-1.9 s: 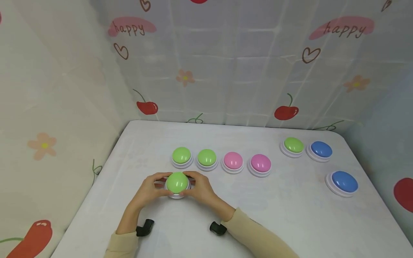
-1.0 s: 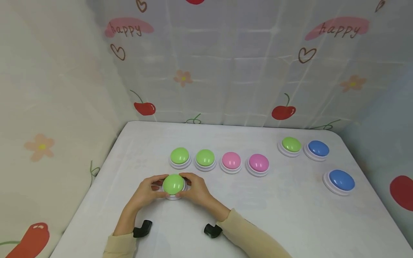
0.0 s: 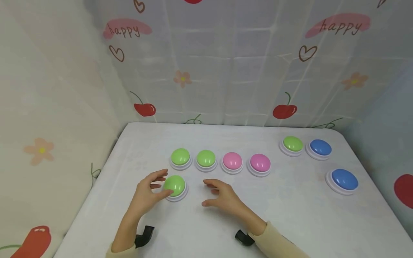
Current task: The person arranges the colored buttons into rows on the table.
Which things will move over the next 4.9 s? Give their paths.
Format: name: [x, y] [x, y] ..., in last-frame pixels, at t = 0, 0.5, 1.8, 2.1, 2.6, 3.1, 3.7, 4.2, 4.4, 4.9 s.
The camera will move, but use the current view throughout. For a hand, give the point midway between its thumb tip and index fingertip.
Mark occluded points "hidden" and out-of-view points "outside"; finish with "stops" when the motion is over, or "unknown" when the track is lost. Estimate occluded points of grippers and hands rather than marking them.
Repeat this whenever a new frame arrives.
green button with white base: [292, 145] [292, 145] [291, 145] [292, 145] [291, 147] [292, 156] [269, 174] [234, 187] [225, 190] [210, 189]
left hand: [173, 182] [214, 196] [228, 202] [228, 202] [228, 203] [228, 203] [230, 194] [225, 189] [221, 189] [208, 191]
right hand: [205, 191] [259, 179] [299, 146] [298, 146] [298, 148] [299, 155] [275, 173] [239, 187] [231, 188] [216, 188]

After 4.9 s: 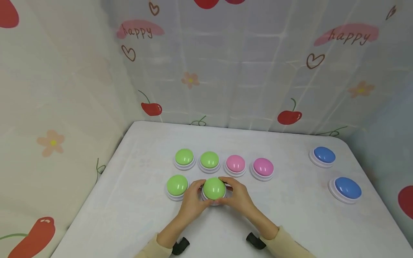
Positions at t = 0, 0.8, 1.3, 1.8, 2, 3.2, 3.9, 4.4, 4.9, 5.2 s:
left hand: [212, 191] [205, 189] [204, 188] [203, 189] [204, 189] [251, 203] stops
right hand: [219, 190] [212, 188] [211, 187] [211, 187] [211, 187] [319, 175] [355, 186] [355, 191] stops

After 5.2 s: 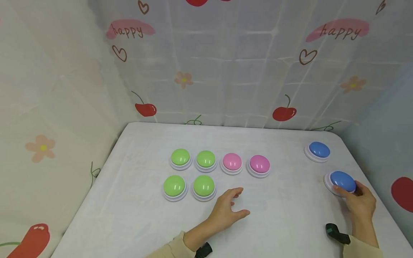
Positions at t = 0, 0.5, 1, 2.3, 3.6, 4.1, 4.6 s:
blue button with white base: [341, 183] [340, 183] [323, 179] [254, 187] [233, 189] stops
left hand: [248, 200] [247, 200] [247, 199] [242, 189] [230, 188] [231, 187] [253, 195]
right hand: [349, 184] [347, 183] [333, 178] [260, 186] [237, 188] [238, 188] [261, 176]

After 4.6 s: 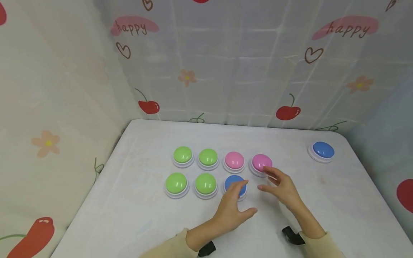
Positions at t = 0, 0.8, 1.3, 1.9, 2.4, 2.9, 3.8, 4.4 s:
blue button with white base: [322, 151] [322, 151] [322, 151] [321, 153] [309, 161] [293, 173] [272, 190] [268, 190]
left hand: [255, 194] [287, 195] unknown
right hand: [263, 175] [331, 152] [329, 152] [328, 153] [316, 159] [299, 171] [276, 188] [272, 189]

